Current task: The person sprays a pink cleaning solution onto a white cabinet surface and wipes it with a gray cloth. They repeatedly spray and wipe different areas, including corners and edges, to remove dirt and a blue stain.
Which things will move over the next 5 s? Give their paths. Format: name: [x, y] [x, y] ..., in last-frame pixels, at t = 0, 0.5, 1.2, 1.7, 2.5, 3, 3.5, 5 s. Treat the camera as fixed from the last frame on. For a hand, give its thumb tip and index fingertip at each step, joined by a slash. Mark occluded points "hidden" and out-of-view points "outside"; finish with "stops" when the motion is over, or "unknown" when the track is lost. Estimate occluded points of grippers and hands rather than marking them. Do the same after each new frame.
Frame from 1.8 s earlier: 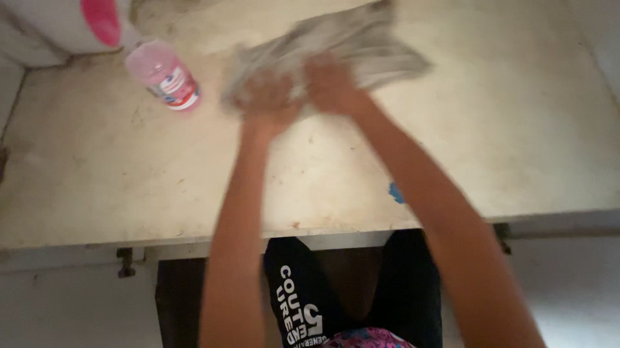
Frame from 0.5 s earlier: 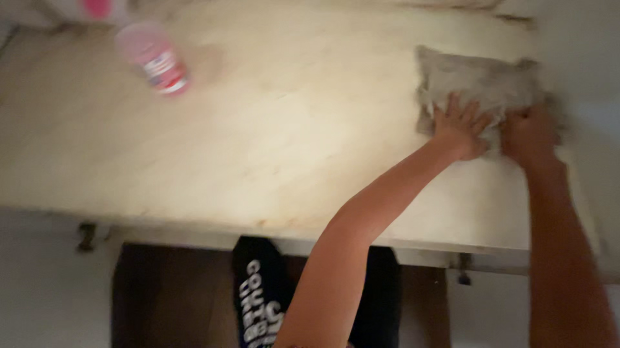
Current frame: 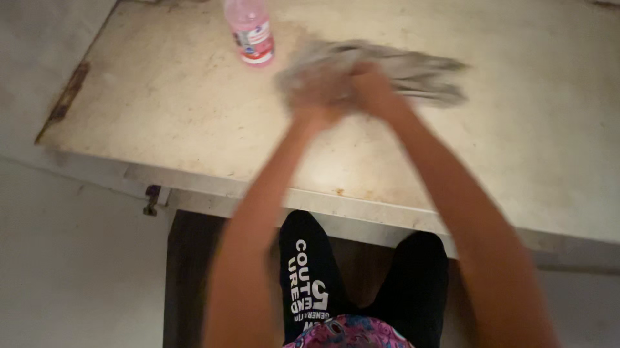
gray cloth: [363, 72] [383, 91] [612, 132] [323, 112] [408, 157] [263, 126] [223, 128] [387, 16]
left hand: [352, 103]/[338, 69] [405, 121]/[399, 89] [610, 179]/[618, 148] [326, 152]/[316, 117] [446, 209]/[435, 167] [254, 165]/[233, 126] [248, 158]/[225, 126] [377, 17]/outside
right hand: [353, 93]/[351, 85] [418, 119]/[418, 113] outside [344, 145]/[343, 138] [453, 208]/[458, 201] [269, 154]/[265, 149] [273, 163]/[271, 154] [392, 18]/[392, 14]

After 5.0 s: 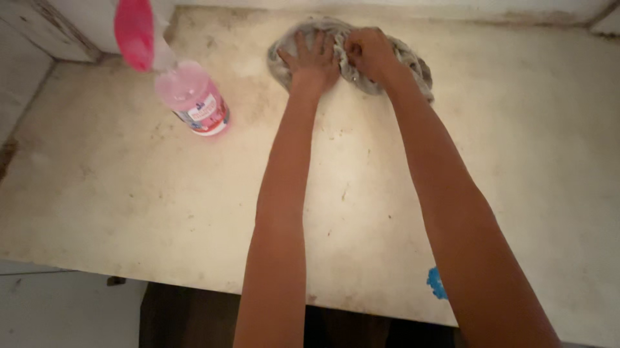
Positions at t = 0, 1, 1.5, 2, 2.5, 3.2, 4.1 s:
gray cloth: [347, 55] [345, 165] [344, 39] [346, 49] [399, 195] [416, 47] [390, 176]
left hand: [334, 58]/[330, 34] [330, 206]/[335, 167] [325, 48]/[320, 24] [321, 83]/[330, 59] [373, 253]/[394, 223] [411, 63]/[416, 38] [366, 249]/[378, 208]
right hand: [352, 56]/[352, 52] [377, 177]/[356, 166] [359, 44]/[368, 17] [384, 75]/[375, 58] [447, 258]/[436, 228] [432, 63]/[433, 40] [414, 223]/[402, 194]

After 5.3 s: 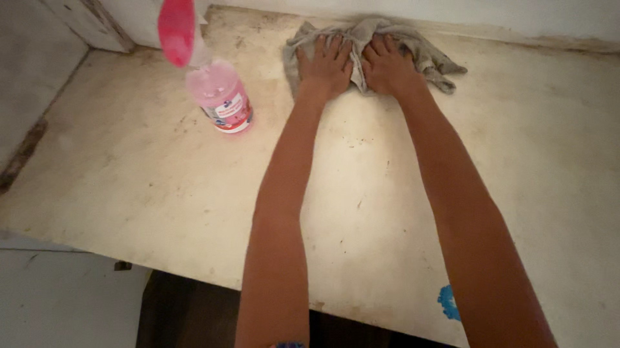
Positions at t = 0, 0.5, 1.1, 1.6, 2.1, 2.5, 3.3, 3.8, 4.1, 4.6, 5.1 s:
gray cloth: [363, 55] [355, 109] [344, 237] [360, 90] [361, 70] [348, 118] [353, 172] [362, 114] [532, 104] [619, 148] [371, 161]
left hand: [348, 63]/[348, 41] [344, 148]/[344, 114] [325, 290]/[333, 242] [344, 107]/[349, 79] [349, 79]/[348, 55] [338, 155]/[337, 123] [335, 199]/[335, 160] [360, 124]/[355, 90] [529, 137]/[522, 99] [602, 203]/[606, 162] [341, 215]/[336, 172]
right hand: [364, 63]/[367, 45] [364, 145]/[363, 118] [362, 289]/[359, 243] [361, 111]/[364, 79] [365, 83]/[372, 57] [356, 155]/[359, 122] [352, 204]/[356, 163] [375, 131]/[377, 101] [545, 122]/[557, 90] outside [361, 177]/[368, 141]

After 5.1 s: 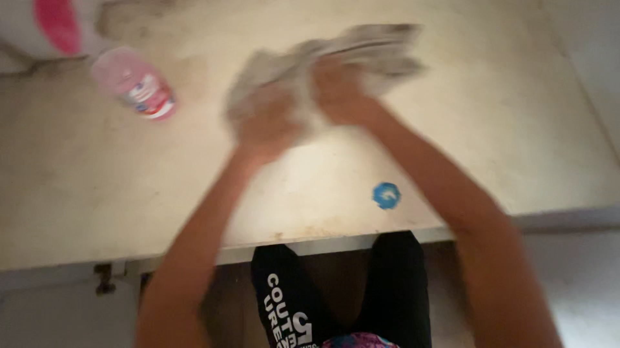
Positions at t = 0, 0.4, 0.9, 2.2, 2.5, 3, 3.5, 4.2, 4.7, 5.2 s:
gray cloth: [315, 79] [295, 88] [468, 52] [545, 148] [565, 181] [520, 91] [521, 25] [476, 68] [357, 121] [347, 27]
left hand: [301, 127]/[289, 96] [292, 128]/[288, 99] [466, 79]/[469, 56] [548, 199]/[561, 166] [551, 232]/[564, 201] [518, 120]/[521, 90] [516, 53]/[518, 25] [453, 122]/[446, 84] [337, 164]/[335, 132] [333, 40]/[326, 17]
right hand: [310, 96]/[309, 67] [313, 124]/[310, 98] [478, 57]/[493, 33] [562, 179]/[586, 155] [571, 212]/[596, 183] [520, 108]/[523, 87] [525, 31]/[533, 12] [470, 96]/[478, 68] [355, 155]/[348, 123] [344, 39]/[343, 14]

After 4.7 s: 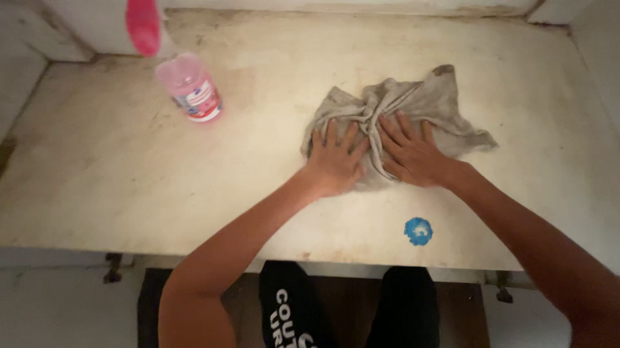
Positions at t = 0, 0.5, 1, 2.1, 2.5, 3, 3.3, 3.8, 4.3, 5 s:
gray cloth: [389, 128] [387, 35] [382, 39] [354, 105] [351, 52] [349, 65] [352, 108] [346, 169] [390, 75] [397, 48]
left hand: [365, 168]/[367, 136] [373, 47]/[368, 24] [362, 61]/[362, 39] [338, 112]/[337, 84] [341, 48]/[337, 27] [336, 76]/[332, 53] [333, 132]/[329, 103] [337, 196]/[338, 164] [384, 73]/[381, 50] [389, 61]/[382, 35]
right hand: [384, 161]/[379, 128] [383, 46]/[384, 22] [378, 60]/[384, 35] [358, 100]/[358, 72] [353, 46]/[357, 24] [354, 71]/[357, 48] [354, 126]/[357, 94] [353, 200]/[352, 161] [402, 74]/[409, 47] [403, 63]/[413, 37]

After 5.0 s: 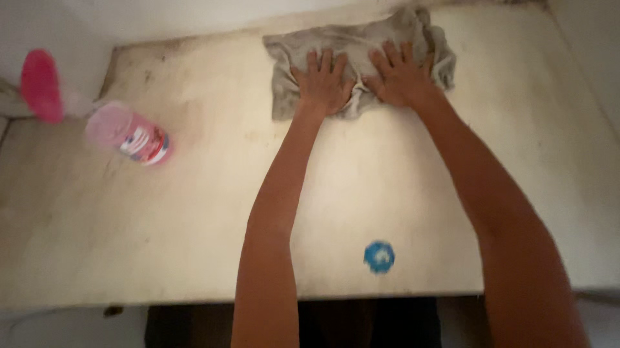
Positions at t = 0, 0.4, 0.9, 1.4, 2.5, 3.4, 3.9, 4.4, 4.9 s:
gray cloth: [358, 66] [369, 145] [379, 163] [393, 84] [415, 115] [331, 158] [312, 140] [491, 75] [515, 88]
left hand: [352, 81]/[342, 55] [359, 194]/[350, 155] [374, 165]/[369, 134] [388, 79]/[383, 55] [405, 136]/[400, 106] [313, 175]/[296, 142] [321, 136]/[307, 107] [500, 72]/[493, 42] [520, 110]/[514, 75]
right hand: [367, 80]/[375, 52] [383, 179]/[382, 138] [394, 164]/[397, 128] [408, 74]/[416, 47] [427, 130]/[435, 96] [326, 162]/[318, 134] [331, 139]/[326, 110] [532, 64]/[538, 38] [543, 96]/[556, 70]

